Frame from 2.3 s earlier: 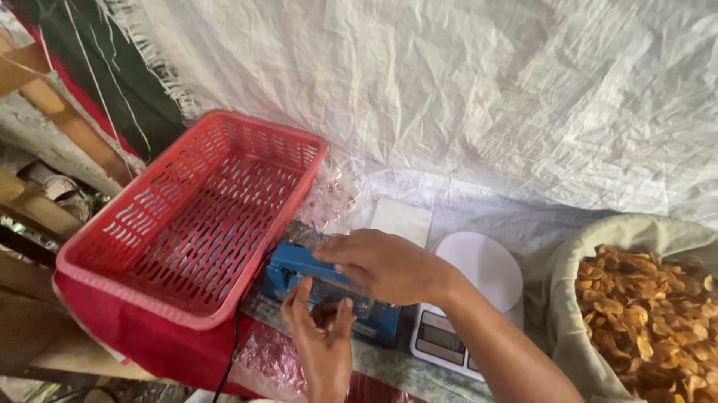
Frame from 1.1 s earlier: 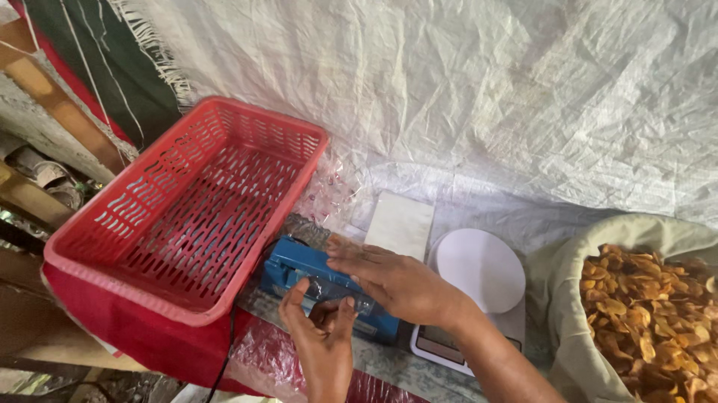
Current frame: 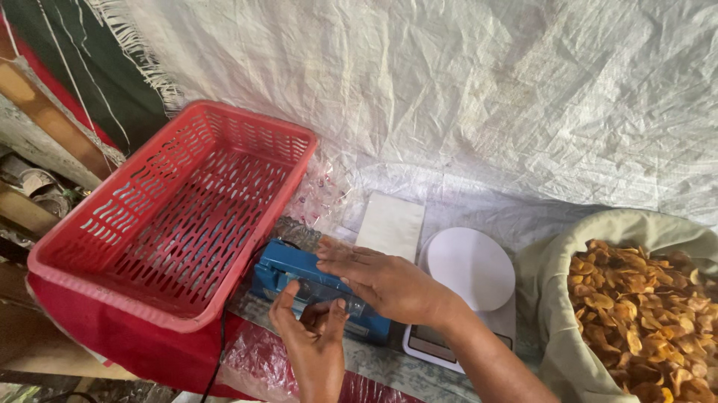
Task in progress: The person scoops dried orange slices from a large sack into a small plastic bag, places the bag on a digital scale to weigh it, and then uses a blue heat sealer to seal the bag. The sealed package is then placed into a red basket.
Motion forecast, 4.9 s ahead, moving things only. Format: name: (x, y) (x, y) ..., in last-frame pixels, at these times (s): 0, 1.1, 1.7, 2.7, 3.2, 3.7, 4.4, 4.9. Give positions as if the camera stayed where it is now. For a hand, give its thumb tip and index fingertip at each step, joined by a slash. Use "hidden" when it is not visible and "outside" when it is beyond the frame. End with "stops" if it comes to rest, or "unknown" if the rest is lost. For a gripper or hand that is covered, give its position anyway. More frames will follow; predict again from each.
blue heat sealer: (320, 289) (324, 293) (326, 293) (332, 262) (342, 250) (344, 255) (340, 245) (340, 249)
small clear bag of dried slices: (324, 292) (324, 293) (328, 291) (353, 252) (363, 238) stops
left hand: (341, 303)/(300, 283) (343, 304)/(303, 284) (344, 304)/(303, 282) (355, 271)/(317, 251) (360, 255)/(325, 237) (366, 253)/(335, 240) (367, 245)/(337, 231) (372, 244)/(345, 231)
right hand: (345, 286)/(319, 265) (347, 287)/(323, 266) (346, 241)/(329, 223) (382, 312)/(388, 253) (385, 295)/(393, 240) (428, 267)/(409, 213) (382, 289)/(396, 237) (381, 285)/(395, 234)

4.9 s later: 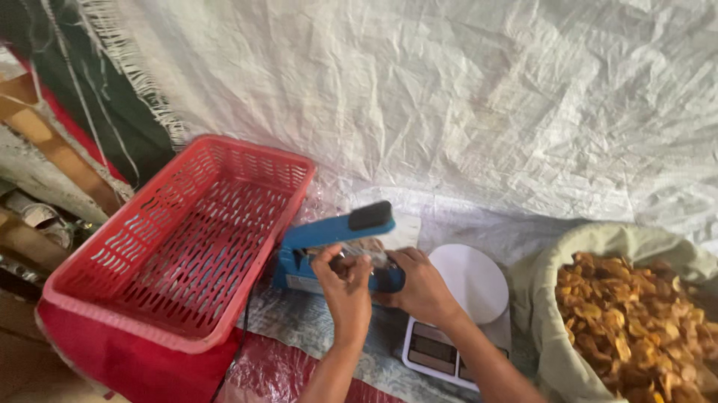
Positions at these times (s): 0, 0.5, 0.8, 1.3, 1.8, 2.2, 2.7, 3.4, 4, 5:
small clear bag of dried slices: (361, 251) (368, 249) (372, 250) (374, 255) (378, 255) (382, 254) (390, 256) (363, 255) (361, 254) (356, 263)
flat pack of empty plastic bags: (402, 233) (402, 233) (402, 233) (404, 217) (391, 206) stops
left hand: (367, 260)/(341, 248) (373, 258)/(350, 248) (374, 263)/(352, 253) (375, 266)/(351, 253) (371, 271)/(358, 260) (374, 281)/(353, 263) (382, 289)/(371, 274) (361, 277)/(335, 258) (362, 274)/(332, 256) (356, 276)/(352, 274)
right hand: (376, 299)/(388, 251) (380, 299)/(396, 251) (411, 227)/(421, 208) (407, 208)/(417, 199) (377, 239)/(370, 240) (388, 238)/(372, 226) (392, 242)/(377, 228) (368, 241)/(358, 229) (371, 248)/(357, 236) (334, 240)/(317, 216)

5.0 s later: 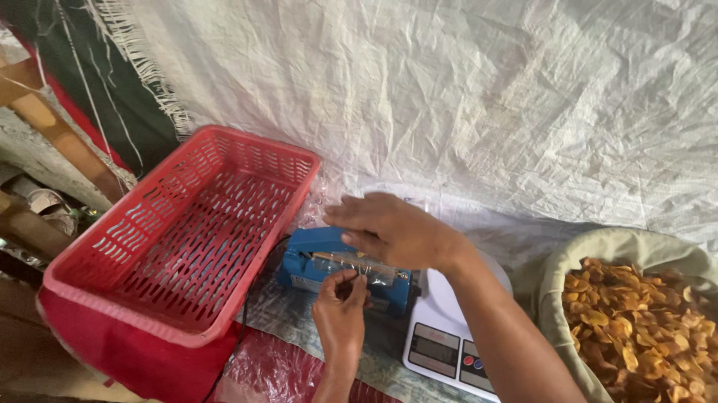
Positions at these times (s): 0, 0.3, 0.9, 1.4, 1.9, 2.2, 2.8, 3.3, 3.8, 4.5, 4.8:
right hand: (341, 241)/(322, 217) (363, 254)/(344, 239) (368, 259)/(346, 242) (372, 266)/(350, 245) (370, 268)/(349, 250) (370, 267)/(350, 249) (372, 268)/(350, 249) (372, 266)/(350, 249) stops

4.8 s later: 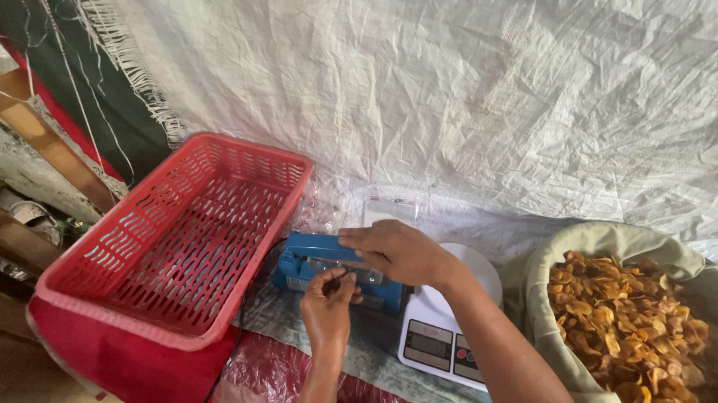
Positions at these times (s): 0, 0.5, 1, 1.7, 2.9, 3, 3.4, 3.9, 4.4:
small clear bag of dried slices: (349, 269) (382, 262) (470, 313) (454, 303) (445, 295) (444, 299) (444, 320) (416, 272) (354, 253)
left hand: (350, 275)/(346, 271) (382, 266)/(377, 264) (480, 276)/(473, 268) (451, 301)/(453, 288) (439, 299)/(433, 282) (441, 299)/(442, 288) (429, 308)/(405, 276) (384, 289)/(378, 269) (359, 275)/(330, 255)
right hand: (363, 259)/(342, 243) (422, 196)/(410, 179) (534, 326)/(475, 271) (467, 307)/(459, 288) (472, 316)/(456, 293) (467, 315)/(453, 298) (461, 321)/(458, 294) (416, 251)/(411, 244) (364, 238)/(348, 217)

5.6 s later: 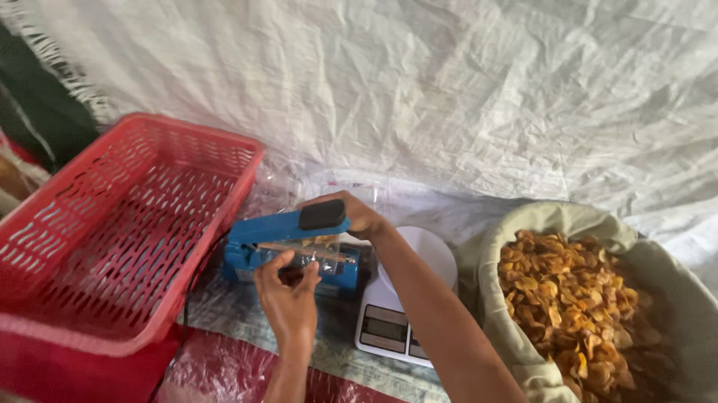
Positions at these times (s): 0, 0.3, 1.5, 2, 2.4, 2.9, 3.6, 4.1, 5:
small clear bag of dried slices: (313, 244) (315, 247) (308, 261) stops
right hand: (324, 234)/(303, 212) (325, 228)/(308, 208) (304, 250)/(282, 238) (306, 252)/(283, 238) (305, 253)/(283, 239) (303, 252)/(282, 240) (304, 253)/(282, 240) (305, 253)/(282, 240) (297, 235)/(278, 223)

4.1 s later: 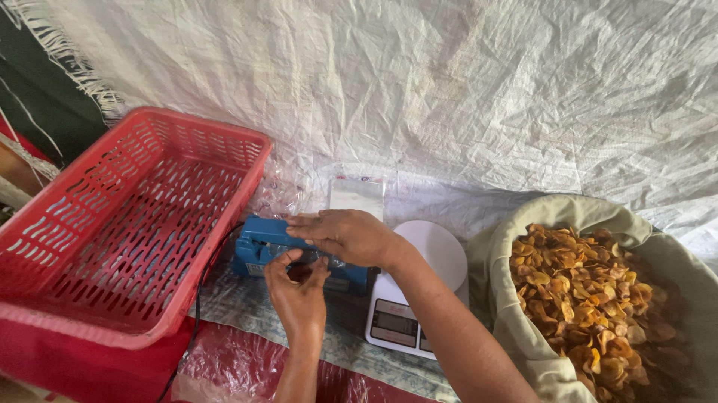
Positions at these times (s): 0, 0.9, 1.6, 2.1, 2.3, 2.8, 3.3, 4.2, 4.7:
small clear bag of dried slices: (314, 255) (315, 253) (425, 297) (432, 284) (422, 277) (421, 281) (289, 186) (228, 163) (228, 163)
left hand: (323, 260)/(302, 255) (325, 259)/(303, 253) (409, 268)/(418, 248) (433, 230)/(420, 185) (434, 311)/(400, 249) (423, 291)/(422, 268) (245, 191)/(258, 184) (205, 128)/(190, 111) (348, 326)/(349, 316)
right hand: (311, 245)/(289, 231) (304, 227)/(285, 214) (456, 222)/(422, 194) (450, 292)/(430, 260) (442, 291)/(435, 258) (434, 286)/(427, 270) (489, 285)/(481, 240) (399, 206)/(397, 198) (363, 206)/(361, 205)

